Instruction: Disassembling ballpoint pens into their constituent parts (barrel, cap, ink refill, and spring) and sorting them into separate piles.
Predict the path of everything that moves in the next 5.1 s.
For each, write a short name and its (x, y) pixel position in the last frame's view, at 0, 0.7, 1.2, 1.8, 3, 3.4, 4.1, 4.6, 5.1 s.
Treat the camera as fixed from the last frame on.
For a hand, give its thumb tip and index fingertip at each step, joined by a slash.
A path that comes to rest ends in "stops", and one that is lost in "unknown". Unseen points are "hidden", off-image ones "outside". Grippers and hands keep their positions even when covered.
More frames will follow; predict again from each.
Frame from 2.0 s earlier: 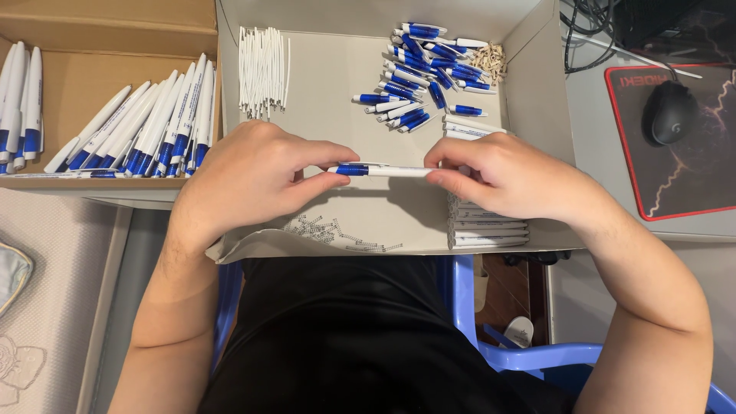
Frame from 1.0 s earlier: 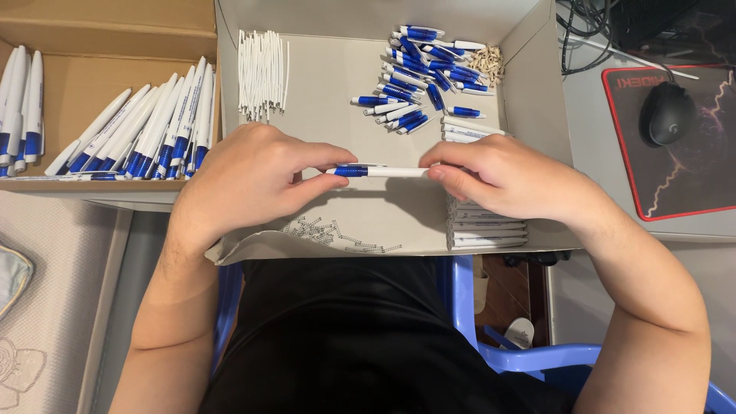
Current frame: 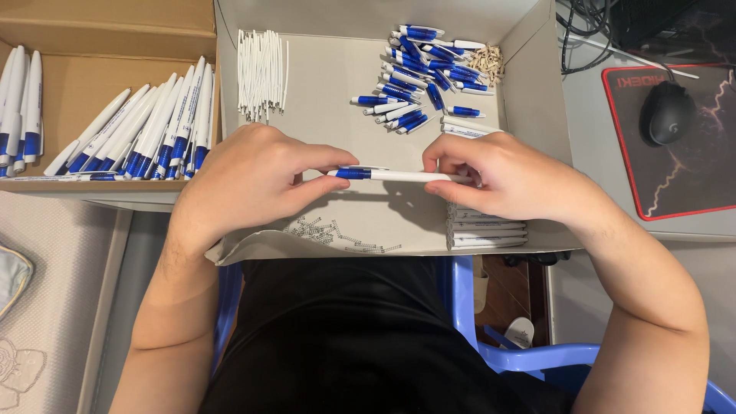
white pen barrel: (416, 176) (424, 165) (435, 157) (442, 152) (435, 159) (438, 158) (454, 148) (491, 156) (464, 156)
blue pen cap with white clip: (351, 174) (354, 168) (349, 154) (328, 126) (369, 132) (344, 133) (248, 131) (221, 124) (227, 126)
thin white ink refill: hidden hidden hidden (390, 153) (384, 151) (382, 149) (339, 133) (320, 121) (325, 122)
left hand: (343, 179)/(353, 173) (344, 173)/(342, 181) (338, 162)/(345, 149) (316, 136)/(330, 152) (378, 154)/(354, 136) (358, 146)/(338, 140) (267, 139)/(278, 136) (256, 131)/(253, 137) (261, 135)/(260, 137)
right hand: (432, 187)/(434, 175) (435, 175)/(427, 165) (447, 166)/(433, 164) (453, 157)/(442, 167) (451, 165)/(431, 163) (451, 166)/(431, 162) (469, 154)/(452, 155) (496, 169)/(484, 158) (476, 166)/(468, 152)

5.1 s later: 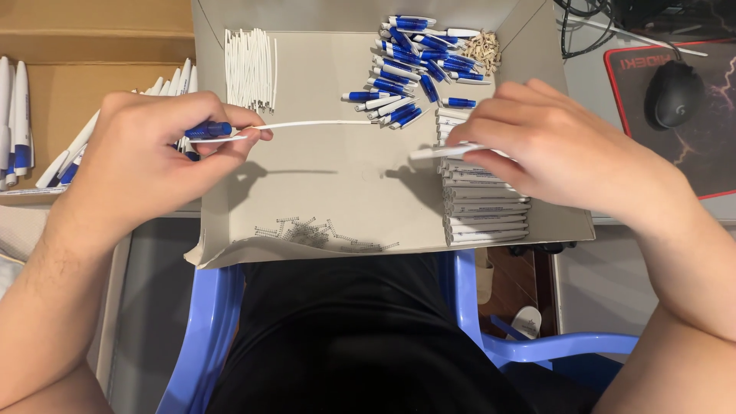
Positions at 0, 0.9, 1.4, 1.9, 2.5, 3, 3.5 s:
white pen barrel: (457, 151) (486, 181) (482, 169) hidden hidden hidden hidden
blue pen cap with white clip: (208, 131) (210, 136) (231, 141) (267, 152) (241, 136) (237, 132) (231, 105)
thin white ink refill: (311, 122) (313, 125) (330, 132) (357, 150) (344, 86) (299, 76) hidden
left hand: (245, 139)/(243, 141) (248, 140)/(237, 151) (263, 149)/(262, 146) (267, 154)/(295, 158) (264, 136)/(298, 128) (232, 138)/(241, 143) (277, 101)/(229, 119)
right hand: (469, 161)/(459, 147) (498, 189)/(486, 178) (490, 185)/(488, 162) (389, 160)/(385, 160) (366, 93)/(375, 110) (300, 82)/(318, 105) (294, 101)/(295, 120)

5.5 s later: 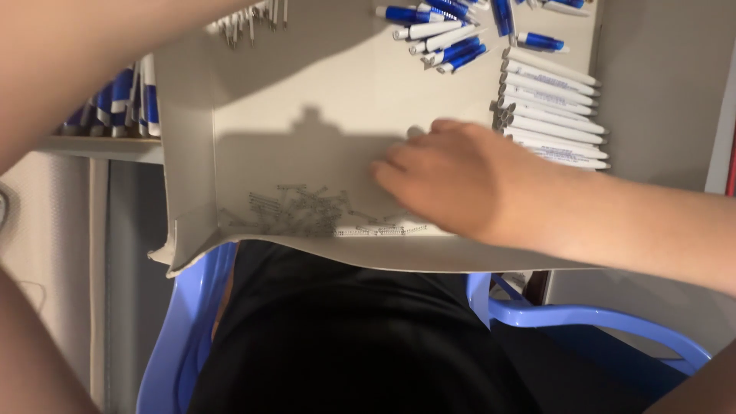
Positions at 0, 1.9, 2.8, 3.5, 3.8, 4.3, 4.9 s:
white and blue ballpoint pen: hidden hidden (448, 108) (424, 130) (421, 138) (428, 133) (428, 143)
right hand: (431, 195)/(399, 183) (433, 183)/(425, 166) (516, 129)/(540, 147) (457, 144)/(457, 142) (460, 145)/(472, 147) (466, 137)/(487, 145) (467, 142)/(477, 160)

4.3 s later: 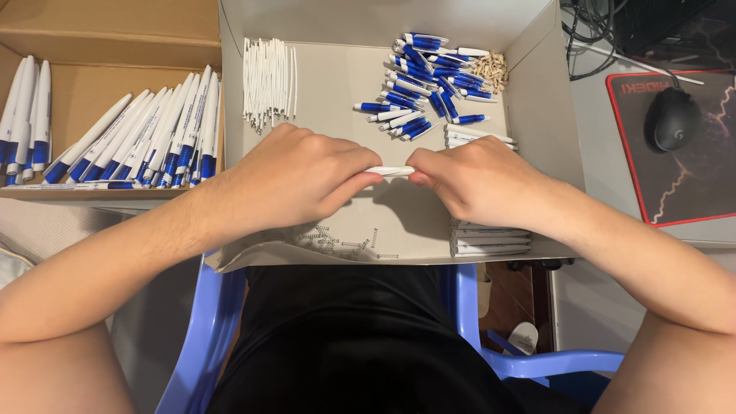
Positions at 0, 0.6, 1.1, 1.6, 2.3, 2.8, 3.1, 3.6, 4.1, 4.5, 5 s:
white and blue ballpoint pen: (390, 171) (389, 175) (392, 175) (395, 180) (397, 195) (397, 198) stops
left hand: (376, 179)/(359, 180) (378, 193)/(372, 183) (370, 184)/(349, 190) (367, 194)/(351, 196) (370, 203)/(343, 211) (368, 206)/(345, 210) stops
right hand: (419, 175)/(435, 180) (416, 173)/(426, 187) (413, 174)/(421, 187) (413, 182)/(410, 184) (411, 203)/(405, 194) (411, 206)/(407, 195) (411, 203)/(417, 206) (411, 201)/(420, 208) (411, 206)/(416, 206) (412, 209)/(421, 208) (411, 209)/(421, 209)

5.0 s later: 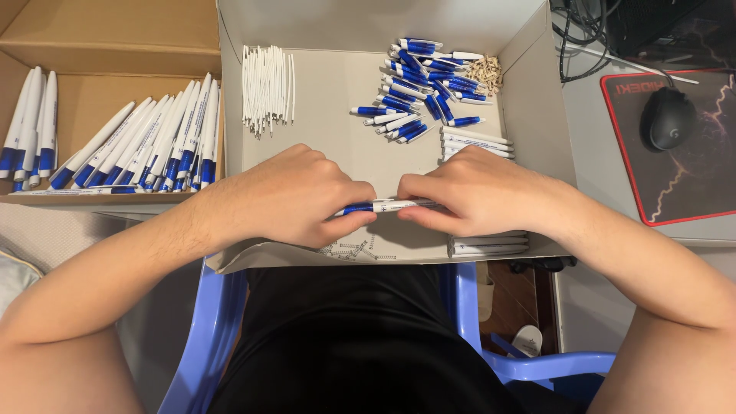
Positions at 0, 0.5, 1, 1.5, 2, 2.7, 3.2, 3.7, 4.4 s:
left hand: (362, 211)/(345, 216) (362, 212)/(344, 217) (362, 211)/(343, 218) (363, 212)/(342, 218) (363, 212)/(344, 218) (364, 212)/(345, 219) (363, 211)/(340, 220) (365, 210)/(334, 220) (375, 208)/(367, 200)
right hand: (407, 210)/(417, 210) (408, 208)/(420, 208) (408, 209)/(422, 209) (406, 213)/(421, 209) (405, 215)/(415, 210) (406, 216)/(411, 205) (407, 210)/(407, 206) (409, 208)/(412, 199) (413, 201)/(416, 192)

